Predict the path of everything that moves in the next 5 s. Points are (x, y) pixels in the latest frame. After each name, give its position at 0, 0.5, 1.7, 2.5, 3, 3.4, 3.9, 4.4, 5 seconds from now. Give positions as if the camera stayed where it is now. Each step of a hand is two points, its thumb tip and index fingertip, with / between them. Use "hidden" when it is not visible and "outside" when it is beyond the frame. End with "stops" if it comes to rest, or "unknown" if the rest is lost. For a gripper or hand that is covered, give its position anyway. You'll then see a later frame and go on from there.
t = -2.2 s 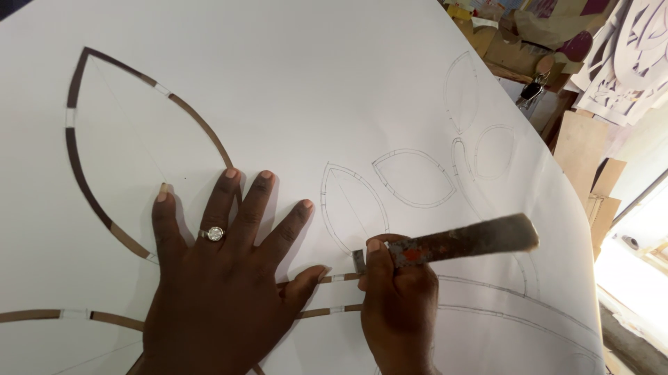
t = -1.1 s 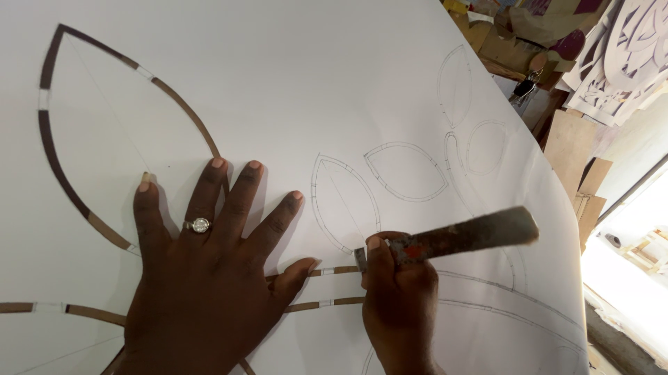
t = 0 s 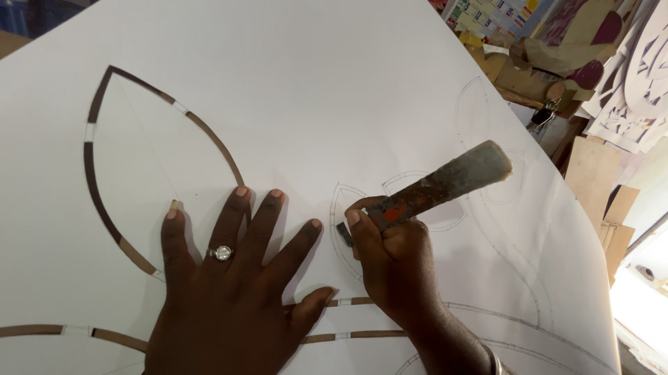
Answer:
flat metal cutting blade with red mark: (428, 194) (423, 186) (407, 184) (401, 193) (398, 204) (428, 194) (417, 187) (406, 174) (397, 178)
right hand: (353, 213)/(348, 227) (352, 208)/(348, 222) (347, 226)/(349, 237) (350, 241)/(368, 257) (360, 257)/(380, 268) (372, 240)/(375, 245) (348, 210)/(343, 227) (342, 206)/(341, 224) (338, 225)/(341, 235)

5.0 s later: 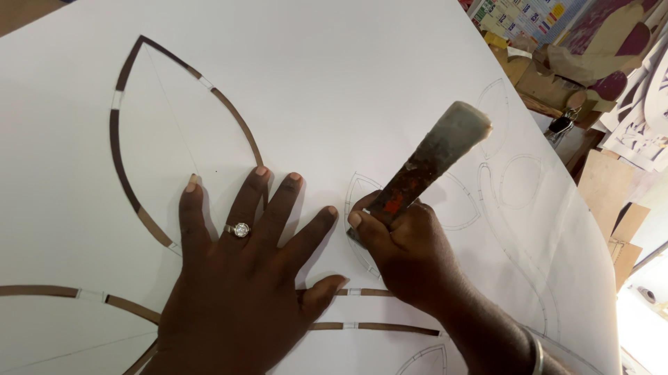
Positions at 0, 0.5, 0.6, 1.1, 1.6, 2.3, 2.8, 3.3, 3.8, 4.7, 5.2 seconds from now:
flat metal cutting blade with red mark: (419, 174) (413, 184) (411, 188) (411, 207) (452, 208) (466, 209) (448, 160) (444, 150) (433, 149) (450, 162) (448, 150)
right hand: (354, 217)/(356, 227) (358, 235)/(363, 245) (359, 239)/(371, 251) (370, 259)/(392, 265) (380, 242)/(379, 242) (387, 218)/(379, 218) (380, 168)/(368, 173) (378, 164)/(364, 184) (367, 172)/(363, 206) (381, 171)/(368, 189) (381, 165)/(368, 189)

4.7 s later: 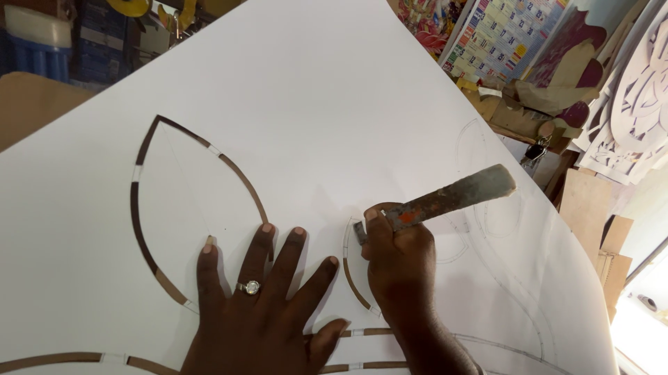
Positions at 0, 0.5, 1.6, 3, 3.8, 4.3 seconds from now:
flat metal cutting blade with red mark: (436, 203) (433, 193) (426, 206) (411, 177) (368, 172) (377, 174)
left hand: (341, 322)/(326, 264) (342, 320)/(328, 261) (339, 316)/(325, 258) (338, 321)/(327, 263) (349, 322)/(339, 256) (348, 322)/(338, 257)
right hand: (375, 215)/(365, 231) (374, 209)/(364, 232) (366, 223)/(363, 239) (360, 213)/(362, 215) (344, 225)/(348, 226) (351, 225)/(353, 224)

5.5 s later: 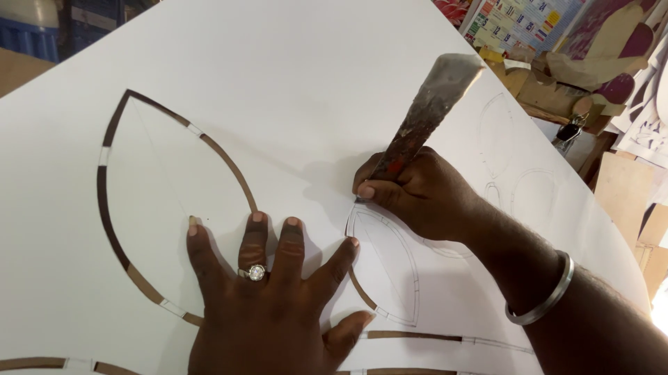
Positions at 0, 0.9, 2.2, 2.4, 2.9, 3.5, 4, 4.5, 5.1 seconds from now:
flat metal cutting blade with red mark: (415, 129) (373, 129) (410, 139) (410, 141) (472, 188) (455, 173) (462, 180) (488, 199) (483, 201)
left hand: (366, 315)/(347, 237) (361, 317)/(347, 239) (362, 312)/(345, 237) (363, 311)/(346, 236) (361, 313)/(343, 239) (362, 310)/(341, 237) (364, 309)/(341, 234) (358, 248)/(348, 189) (358, 259)/(349, 207)
right hand: (359, 189)/(362, 192) (353, 195)/(359, 198) (378, 200)/(386, 205) (381, 201)/(392, 204) (402, 205)/(393, 229) (393, 202)/(392, 229) (395, 202)/(391, 219) (408, 205)/(398, 208) (406, 208)/(397, 210)

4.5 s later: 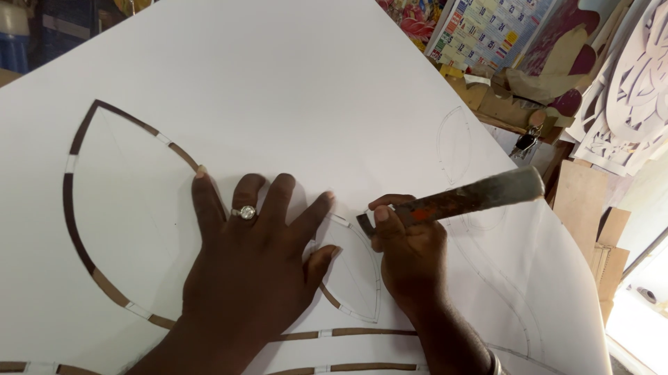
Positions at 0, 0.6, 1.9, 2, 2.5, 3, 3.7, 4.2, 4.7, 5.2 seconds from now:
flat metal cutting blade with red mark: (452, 203) (448, 205) (431, 201) (429, 194) (453, 227) (468, 251) (434, 242) (435, 240) (401, 249) (440, 246)
left hand: (331, 249)/(322, 193) (331, 259)/(323, 210) (329, 268)/(319, 212) (330, 266)/(320, 211) (330, 268)/(321, 214) stops
right hand: (380, 209)/(372, 212) (378, 211)/(371, 213) (367, 213)/(358, 233) (365, 210)/(358, 237) (385, 234)/(379, 241) (394, 265)/(389, 266) (379, 286)/(381, 277) (384, 284)/(379, 273) (381, 289)/(384, 284) (386, 293)/(385, 286)

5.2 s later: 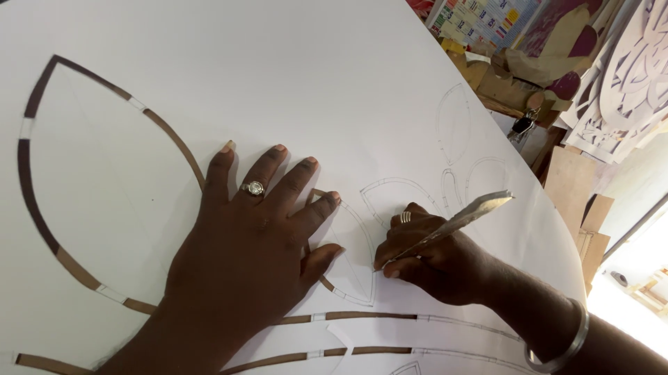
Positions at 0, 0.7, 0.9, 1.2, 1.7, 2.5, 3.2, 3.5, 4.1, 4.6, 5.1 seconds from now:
flat metal cutting blade with red mark: (444, 231) (408, 249) (424, 226) (437, 174) (425, 168) (409, 156) (423, 175) (430, 178) (437, 199) (442, 209) (423, 165)
right hand: (385, 276)/(385, 269) (377, 284)/(380, 278) (385, 270)/(383, 269) (367, 205)/(362, 212) (358, 200)/(358, 205) (356, 201)/(361, 214) (366, 215)/(373, 232) (371, 220)/(376, 239) (375, 231)/(377, 251) (385, 239)/(384, 247) (358, 195)/(358, 208)

